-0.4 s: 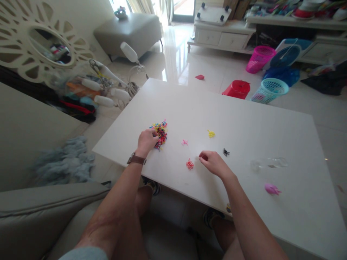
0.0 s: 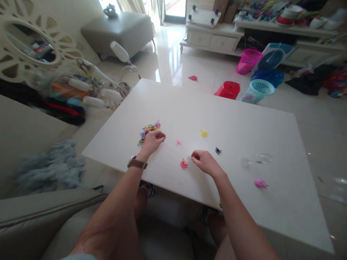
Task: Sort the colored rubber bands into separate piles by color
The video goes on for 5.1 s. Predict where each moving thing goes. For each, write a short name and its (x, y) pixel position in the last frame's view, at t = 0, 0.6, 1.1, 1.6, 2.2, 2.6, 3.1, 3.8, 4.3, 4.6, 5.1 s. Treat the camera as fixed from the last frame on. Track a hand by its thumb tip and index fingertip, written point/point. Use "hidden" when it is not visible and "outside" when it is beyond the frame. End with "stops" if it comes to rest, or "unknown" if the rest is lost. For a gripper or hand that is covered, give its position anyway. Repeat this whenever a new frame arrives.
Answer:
yellow rubber band: (165, 136) (199, 135) hidden hidden hidden hidden hidden hidden hidden hidden hidden
red rubber band: hidden hidden hidden hidden hidden hidden hidden (185, 145) (189, 146) (190, 146) (187, 161)
left hand: (165, 138)/(166, 138) (197, 136)/(198, 134) (191, 137)/(193, 135) (150, 138)/(151, 135) (150, 136)/(150, 136) (155, 136)/(151, 136) (153, 135)/(151, 136) (185, 143)/(183, 143) (189, 146)/(186, 146) (186, 143)/(183, 143) (186, 145)/(183, 145)
right hand: (193, 158)/(191, 160) (192, 158)/(190, 159) (192, 158)/(190, 159) (190, 159)/(188, 159) (191, 159)/(189, 159) (191, 160)/(189, 160) (191, 160)/(190, 161) (191, 150)/(190, 148) (191, 149)/(189, 151) (193, 148)/(192, 150) (190, 160)/(189, 163)

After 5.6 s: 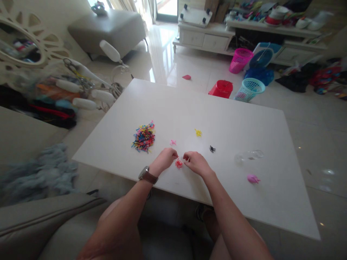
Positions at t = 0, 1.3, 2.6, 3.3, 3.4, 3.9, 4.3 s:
blue rubber band: hidden hidden (182, 151) (202, 167) (202, 167) (204, 167) (206, 167)
left hand: (175, 157)/(178, 160) (141, 148)/(145, 146) (181, 152)/(180, 152) (180, 153)/(179, 154) (179, 153)/(179, 153) (177, 153)/(178, 155) (158, 146)/(160, 146)
right hand: (186, 162)/(183, 161) (190, 160)/(188, 160) (182, 153)/(179, 152) (207, 167)/(203, 168) (206, 167)/(202, 166) (205, 168)/(200, 169) (209, 163)/(205, 162)

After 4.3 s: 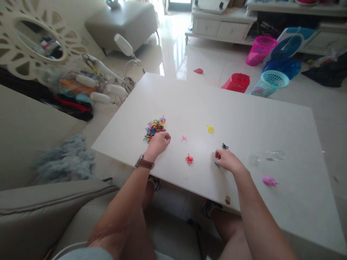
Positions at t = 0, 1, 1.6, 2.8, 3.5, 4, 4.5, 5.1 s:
red rubber band: hidden hidden hidden (184, 137) (199, 144) (199, 146) (190, 157) hidden
left hand: (169, 140)/(171, 141) (159, 134)/(160, 135) (156, 134)/(157, 132) (185, 137)/(182, 132) (200, 147)/(198, 142) (198, 146)/(196, 142) (194, 144)/(191, 140) (196, 147)/(192, 145)
right hand: (220, 161)/(216, 159) (214, 155)/(211, 154) (211, 154)/(211, 155) (205, 147)/(204, 148) (201, 145)/(204, 141) (200, 147)/(200, 146) (192, 160)/(190, 161) (193, 146)/(192, 149)

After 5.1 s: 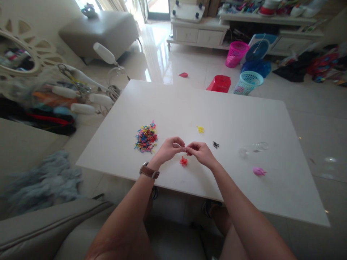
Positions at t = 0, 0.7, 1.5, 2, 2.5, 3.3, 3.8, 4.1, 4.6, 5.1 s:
yellow rubber band: hidden hidden hidden hidden hidden hidden (184, 149) (185, 149) (197, 143) (202, 129)
left hand: (188, 149)/(184, 147) (169, 139)/(169, 139) (165, 141)/(166, 139) (150, 139)/(150, 138) (144, 139)/(145, 137) (155, 142)/(156, 142) (184, 151)/(182, 147) (187, 152)/(184, 148) (179, 150)/(179, 141) (172, 148)/(174, 142)
right hand: (185, 148)/(185, 151) (194, 146)/(193, 148) (195, 148)/(194, 151) (191, 147)/(190, 151) (191, 149)/(190, 152) (191, 151)/(190, 154) (186, 150)/(183, 148) (185, 151)/(183, 149) (197, 140)/(198, 142) (203, 129)/(205, 130)

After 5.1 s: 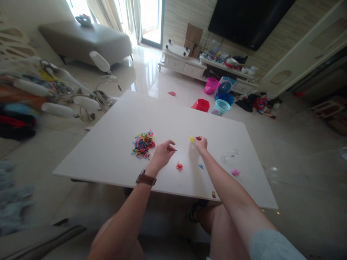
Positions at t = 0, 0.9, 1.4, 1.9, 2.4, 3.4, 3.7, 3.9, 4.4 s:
red rubber band: (176, 150) (181, 157) (180, 165) hidden hidden hidden hidden hidden hidden
left hand: (173, 152)/(176, 147) (179, 158)/(182, 153) (176, 157)/(179, 153) (165, 155)/(166, 153) (145, 157)/(146, 155) (148, 148)/(147, 148) (145, 149)/(145, 149) (147, 150)/(147, 150) (149, 151)/(151, 150)
right hand: (194, 138)/(195, 140) (183, 159)/(180, 158) (184, 167)/(181, 169) (182, 164)/(179, 164) (182, 161)/(180, 161) (182, 161)/(181, 162) stops

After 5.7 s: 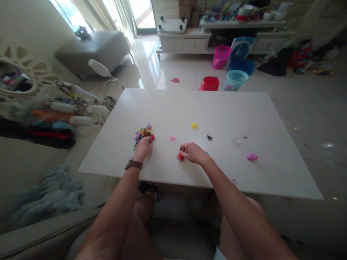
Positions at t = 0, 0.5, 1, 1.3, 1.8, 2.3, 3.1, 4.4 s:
black rubber band: hidden (162, 139) (174, 141) stops
left hand: (150, 144)/(152, 145) (161, 137)/(158, 139) (174, 141)/(171, 142) (175, 141)/(175, 140) (175, 141)/(175, 142) (177, 142)/(177, 140) (177, 142)/(177, 141) (173, 140)/(175, 141)
right hand: (182, 152)/(180, 155) (178, 147)/(177, 148) (176, 142)/(176, 143) stops

